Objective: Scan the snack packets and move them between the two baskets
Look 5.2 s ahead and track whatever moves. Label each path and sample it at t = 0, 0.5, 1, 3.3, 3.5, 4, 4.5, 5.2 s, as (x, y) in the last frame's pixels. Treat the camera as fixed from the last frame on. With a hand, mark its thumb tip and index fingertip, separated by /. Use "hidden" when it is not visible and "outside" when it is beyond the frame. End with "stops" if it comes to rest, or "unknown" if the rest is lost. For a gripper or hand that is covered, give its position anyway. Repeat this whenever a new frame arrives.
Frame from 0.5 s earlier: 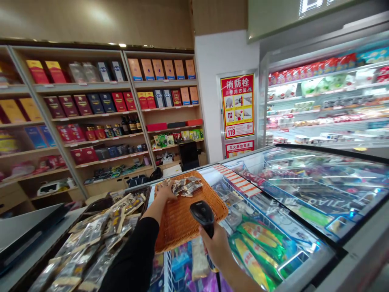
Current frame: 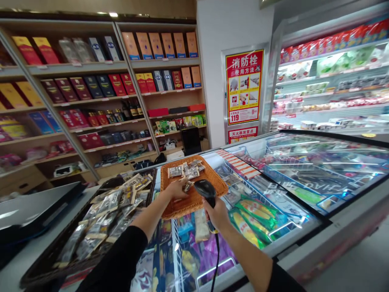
black handheld barcode scanner: (204, 194) (203, 195) (186, 210) (206, 192) (205, 191) (198, 199) (191, 205) (193, 203)
clear and beige snack packet: (187, 185) (174, 183) (166, 190) hidden hidden hidden hidden hidden
clear and beige snack packet: hidden hidden hidden (179, 191) (178, 191) (177, 185) (174, 186) (170, 183)
left hand: (187, 196)/(189, 182) (172, 182)/(171, 187) (164, 186)/(159, 191) (182, 183)/(179, 181) (178, 182)/(175, 182) (176, 183)/(174, 181) stops

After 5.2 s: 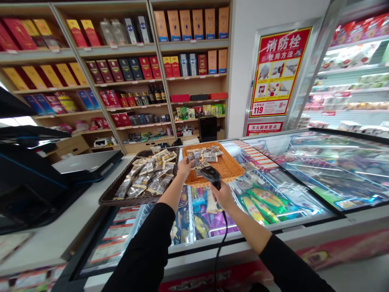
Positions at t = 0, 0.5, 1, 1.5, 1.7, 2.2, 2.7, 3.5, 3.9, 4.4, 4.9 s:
black handheld barcode scanner: (211, 176) (211, 179) (225, 170) (229, 169) (229, 169) (226, 169) (204, 180) (211, 176) (211, 178) (216, 175) (227, 171)
clear and beige snack packet: (191, 160) (147, 165) hidden hidden hidden hidden hidden hidden hidden hidden hidden
clear and beige snack packet: hidden hidden (205, 166) (209, 163) (209, 163) (195, 158) (192, 158) (183, 155) (145, 168) hidden hidden
left hand: (195, 160)/(195, 157) (155, 167)/(153, 161) (190, 162)/(191, 159) (212, 167)/(207, 162) (212, 165)/(207, 162) (195, 163)/(192, 164) (192, 162)/(187, 163) (185, 160)/(184, 152) (151, 173)/(157, 161) (182, 165)/(184, 161) (202, 176)/(197, 169)
right hand: (210, 185)/(211, 188) (208, 187)/(211, 192) (220, 176)/(221, 181) (224, 173)/(226, 179) (224, 173)/(225, 179) (222, 176)/(223, 181) (204, 191)/(204, 189) (209, 186)/(212, 189) (209, 186)/(212, 191) (214, 182)/(216, 187) (223, 175)/(224, 180)

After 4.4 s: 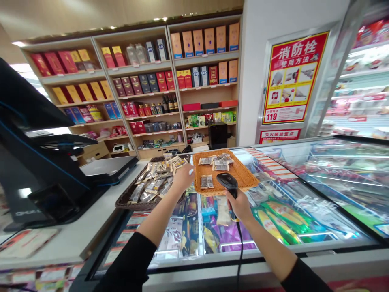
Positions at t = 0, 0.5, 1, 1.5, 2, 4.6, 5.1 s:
black handheld barcode scanner: (228, 183) (239, 179) (229, 183) (224, 185) (226, 185) (241, 178) (222, 186)
clear and beige snack packet: (207, 182) (209, 180) (211, 172) (209, 168) (205, 168) hidden hidden
left hand: (193, 171)/(195, 167) (213, 184)/(208, 176) (213, 169)/(210, 166) (212, 167)/(210, 164) (210, 167)/(210, 163) unknown
right hand: (225, 190)/(228, 196) (235, 184)/(236, 189) (227, 191)/(228, 195) (224, 194)/(225, 197) (224, 193)/(226, 196) (236, 182)/(237, 187) (221, 196)/(223, 198)

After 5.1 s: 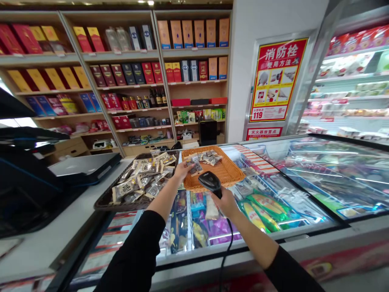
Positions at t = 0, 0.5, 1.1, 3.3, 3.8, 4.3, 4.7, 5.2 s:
black handheld barcode scanner: (210, 182) (211, 182) (215, 181) (227, 175) (213, 183) stops
clear and beige snack packet: hidden hidden hidden (207, 159) (195, 164) (196, 165) (194, 162) (136, 182)
left hand: (196, 164)/(195, 163) (196, 164)/(194, 163) (163, 173)/(167, 161) (208, 164)/(203, 158) (196, 168)/(191, 167) (196, 169)/(193, 167) (194, 167)/(193, 163) (135, 187)/(144, 178)
right hand: (210, 193)/(211, 195) (210, 192)/(212, 194) (213, 189)/(215, 195) (224, 179)/(224, 184) (213, 192)/(213, 191) (213, 192)/(214, 192) (214, 190)/(216, 194) (214, 192)/(217, 196)

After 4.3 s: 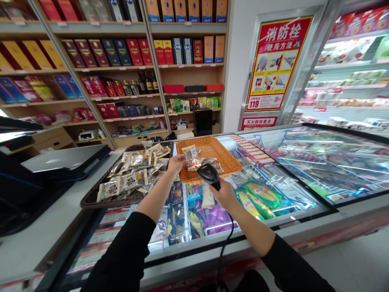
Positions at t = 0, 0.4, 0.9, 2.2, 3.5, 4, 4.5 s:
black handheld barcode scanner: (209, 174) (211, 172) (212, 175) (217, 169) (215, 173) (228, 166) (226, 165)
clear and beige snack packet: (191, 157) (189, 154) (126, 176) hidden hidden hidden hidden
clear and beige snack packet: hidden hidden hidden (196, 158) (131, 164) hidden hidden
left hand: (191, 161)/(187, 159) (189, 159)/(188, 155) (125, 182)/(135, 172) (197, 158)/(194, 155) (134, 168)/(136, 161) (199, 161)/(200, 160) unknown
right hand: (209, 185)/(210, 184) (210, 182)/(212, 186) (210, 184)/(213, 188) (215, 177)/(216, 181) (213, 180)/(215, 184) (224, 170)/(225, 177) (222, 169)/(223, 175)

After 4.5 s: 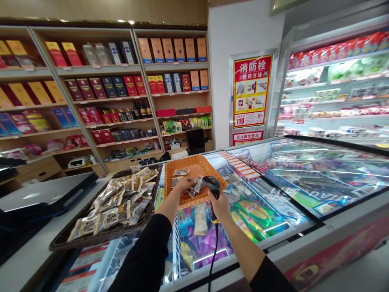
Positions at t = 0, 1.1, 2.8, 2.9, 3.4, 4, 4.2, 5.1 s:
black handheld barcode scanner: (212, 186) (206, 189) (208, 187) (207, 187) (199, 193) (201, 195) (201, 194) hidden
clear and beige snack packet: hidden (188, 173) (184, 181) (185, 180) (182, 177) (173, 171) hidden hidden
clear and beige snack packet: hidden hidden hidden hidden (189, 195) (189, 195) (189, 195) (196, 189)
right hand: (208, 190)/(210, 197) (203, 196)/(204, 200) (205, 195)/(206, 199) (204, 196)/(205, 199) (199, 203)/(199, 204) (199, 202)/(203, 207) (199, 203)/(203, 209) unknown

